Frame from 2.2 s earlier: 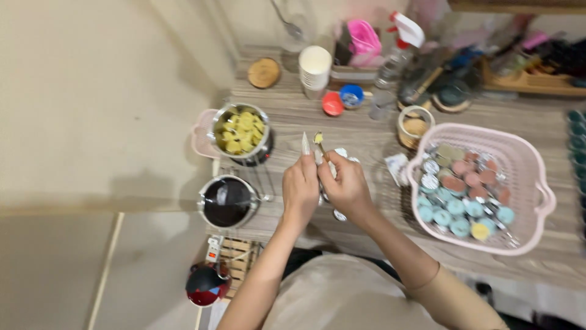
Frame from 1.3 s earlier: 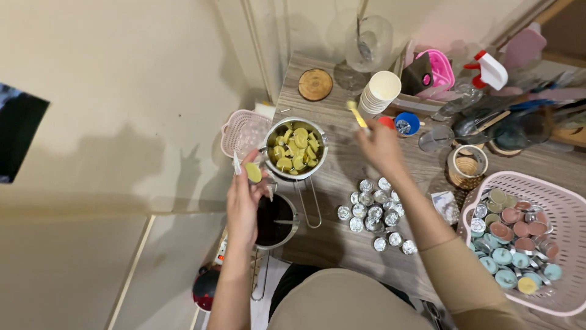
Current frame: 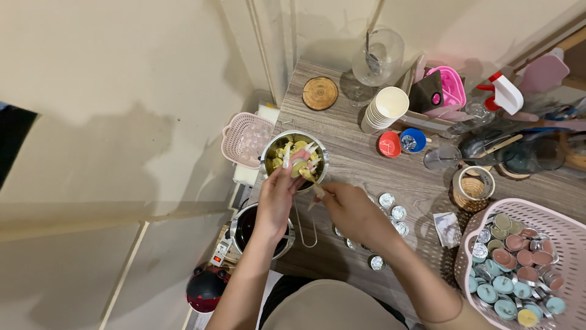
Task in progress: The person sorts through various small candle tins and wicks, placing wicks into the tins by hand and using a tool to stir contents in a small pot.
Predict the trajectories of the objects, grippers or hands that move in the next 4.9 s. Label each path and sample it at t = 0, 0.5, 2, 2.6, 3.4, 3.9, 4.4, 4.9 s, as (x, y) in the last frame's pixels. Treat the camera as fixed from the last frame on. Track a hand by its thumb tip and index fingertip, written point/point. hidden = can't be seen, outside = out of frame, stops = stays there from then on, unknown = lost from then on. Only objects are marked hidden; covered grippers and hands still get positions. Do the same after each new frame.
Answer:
metal tool with pale handle: (315, 182) (313, 188) (315, 177) (322, 173) (333, 167) (332, 167) (329, 164) (349, 171)
yellow tealight tin: (299, 168) (300, 168) hidden hidden (271, 154) (263, 164) (281, 167) (274, 157)
left hand: (287, 164)/(303, 154) (293, 163)/(307, 156) (292, 151)/(297, 155) (279, 141)/(281, 149) (266, 140)/(290, 147) (258, 142)/(277, 158) (313, 177)/(314, 149) (301, 152)/(292, 134)
right hand: (323, 193)/(318, 200) (321, 193)/(315, 201) (319, 183)/(318, 182) (335, 185)/(331, 176) (337, 178)/(340, 173) (339, 174)/(339, 174) (336, 170)/(332, 164) (362, 183)/(357, 184)

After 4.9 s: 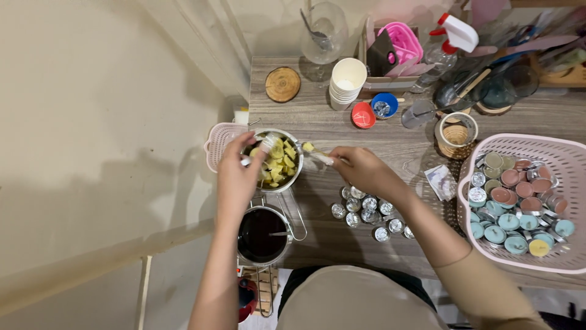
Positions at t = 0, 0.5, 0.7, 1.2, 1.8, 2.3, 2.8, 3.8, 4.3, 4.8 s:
metal tool with pale handle: (319, 154) (454, 184) (533, 219) hidden hidden outside (465, 201) (294, 182) (282, 182) (280, 179)
yellow tealight tin: (245, 161) (315, 175) (338, 179) (386, 188) (360, 138) stops
yellow tealight tin: (538, 248) (538, 248) (538, 248) (538, 248) (542, 269) (541, 252) (383, 214) (279, 168) (271, 167) (267, 165)
left hand: (263, 150)/(250, 134) (351, 176)/(344, 211) (389, 190)/(378, 222) (392, 185)/(401, 186) (365, 149)/(344, 142) (504, 251)/(509, 243) (387, 212)/(401, 207) (267, 171)/(278, 158) (259, 164)/(271, 156) (256, 164)/(268, 154)
right hand: (333, 162)/(330, 165) (463, 199)/(454, 199) (540, 234)/(543, 231) (571, 288)/(584, 274) (560, 276)/(570, 260) (584, 268)/(580, 264) (468, 229)/(465, 215) (305, 198)/(303, 194) (287, 191)/(293, 194) (284, 187)/(289, 193)

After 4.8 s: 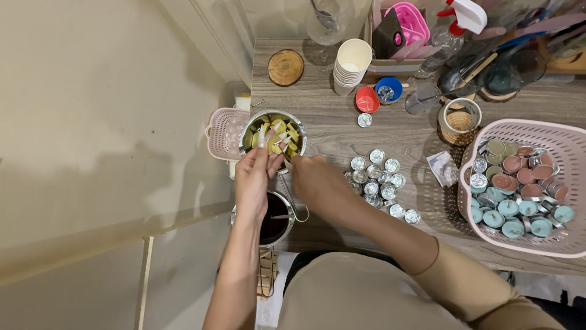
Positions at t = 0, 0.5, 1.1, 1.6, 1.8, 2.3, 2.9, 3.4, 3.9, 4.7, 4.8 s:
metal tool with pale handle: (288, 159) (287, 161) (293, 156) (296, 161) (294, 160) (296, 161) (295, 158) (298, 161) (302, 162) (305, 164) (308, 164)
left hand: (263, 144)/(275, 134) (266, 141)/(278, 135) (268, 133)/(278, 124) (264, 128)/(280, 143) (261, 125)/(279, 139) (251, 130)/(267, 137) (257, 127)/(273, 138) (255, 126)/(271, 138) (260, 128)/(270, 136) (255, 127)/(272, 141) (252, 127)/(266, 139)
right hand: (292, 167)/(298, 173) (295, 165)/(296, 170) (299, 157)/(298, 165) (298, 161)/(290, 174) (295, 161)/(286, 172) (300, 160)/(288, 169) (294, 157)/(284, 169) (298, 158)/(288, 169) (297, 158)/(284, 169) (301, 158)/(286, 170) (301, 155)/(287, 168)

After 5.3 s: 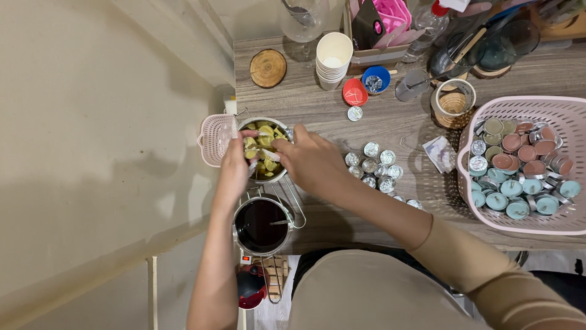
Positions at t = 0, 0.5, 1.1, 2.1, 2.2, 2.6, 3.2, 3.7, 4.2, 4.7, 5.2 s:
metal tool with pale handle: (274, 154) (282, 150) (297, 160) (288, 143) (287, 141) (283, 135) stops
yellow tealight tin: (250, 149) (240, 146) (226, 164) (221, 191) (220, 191) (231, 188) (399, 196) (426, 183) hidden hidden hidden
empty silver tealight tin: hidden hidden hidden hidden hidden hidden hidden hidden hidden outside (448, 162)
left hand: (233, 134)/(256, 135) (226, 135)/(245, 136) (201, 150)/(236, 156) (198, 181)/(228, 180) (196, 184)/(227, 182) (212, 182)/(236, 179) (389, 190)/(402, 193) (431, 187)/(429, 196) (488, 187)/(481, 188) (405, 207)/(405, 211) (347, 220)/(341, 217)
right hand: (277, 159)/(275, 148) (296, 153)/(285, 139) (309, 165)/(305, 151) (273, 120)/(274, 121) (268, 120)/(267, 118) (333, 121)/(348, 99) (491, 230)/(503, 224) outside outside outside (457, 180)/(472, 155)

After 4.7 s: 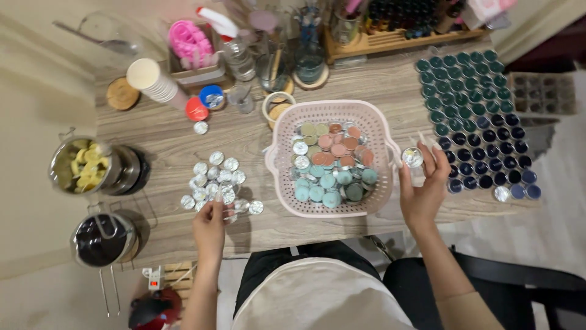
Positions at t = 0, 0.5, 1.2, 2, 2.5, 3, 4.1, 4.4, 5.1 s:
pink basket of tealights: (332, 159) (332, 159) (332, 159) (356, 166) (442, 156) (438, 163) (419, 165) (407, 152) (200, 176)
folded white tissue: (271, 149) (271, 149) (271, 149) (271, 149) (271, 149) (271, 155) (256, 144) (260, 141) (241, 239)
empty silver tealight tin: (412, 157) (250, 157) (248, 168) (248, 168) hidden hidden hidden hidden hidden
bunch of empty silver tins: (218, 184) (218, 184) (218, 184) (225, 181) (237, 188) (219, 192) (266, 177) (281, 172) (289, 172)
left hand: (218, 201)/(227, 205) (162, 220)/(165, 218) (163, 174)/(166, 173) (211, 174)/(196, 153) (245, 184)/(230, 162) (267, 157)/(255, 149) (250, 149)/(244, 142) (256, 150)/(249, 145) (233, 250)/(229, 240)
right hand: (404, 167)/(436, 149) (233, 170)/(233, 147) (240, 173)/(243, 157) (395, 202)/(390, 200) (477, 222)/(473, 217) (471, 199)/(470, 196) (457, 220)/(459, 211) (451, 207)/(453, 203) (248, 199)/(244, 201)

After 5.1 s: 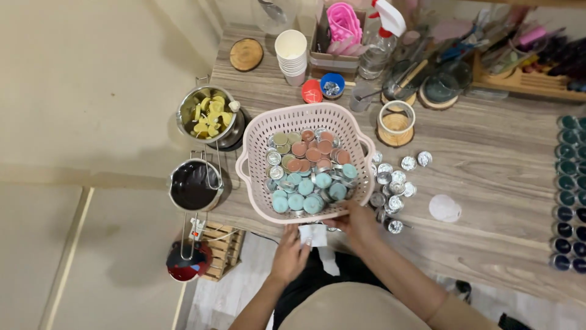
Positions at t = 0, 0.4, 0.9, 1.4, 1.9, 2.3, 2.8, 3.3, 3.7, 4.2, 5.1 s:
folded white tissue: (313, 235) (335, 242) (375, 236) (386, 221) (388, 179) (401, 179) (410, 198) (408, 158) (418, 165) (479, 153) (324, 170)
black tweezers: hidden hidden (411, 229) (432, 222) (437, 247) (453, 204) (510, 206) (465, 221) (488, 187) (584, 213) (448, 151)
bunch of empty silver tins: (392, 186) (392, 186) (392, 186) (405, 188) (418, 191) (433, 182) (436, 175) (481, 177) (481, 177) (505, 186) (482, 172)
left hand: (307, 244)/(304, 232) (328, 249)/(326, 238) (373, 244)/(373, 231) (388, 228)/(385, 213) (392, 188)/(379, 175) (406, 186)/(397, 181) (411, 206)/(401, 188) (414, 166)/(400, 153) (424, 175)/(410, 162) (482, 157)/(466, 140) (327, 181)/(322, 173)
right hand: (345, 203)/(337, 201) (356, 217)/(353, 212) (417, 248)/(428, 231) (443, 240)/(441, 233) (436, 264)/(421, 262) (442, 228)/(427, 218) (497, 232)/(478, 224) (459, 245)/(443, 238) (470, 212)/(459, 204) (557, 237)/(534, 228) (448, 176)/(444, 178)

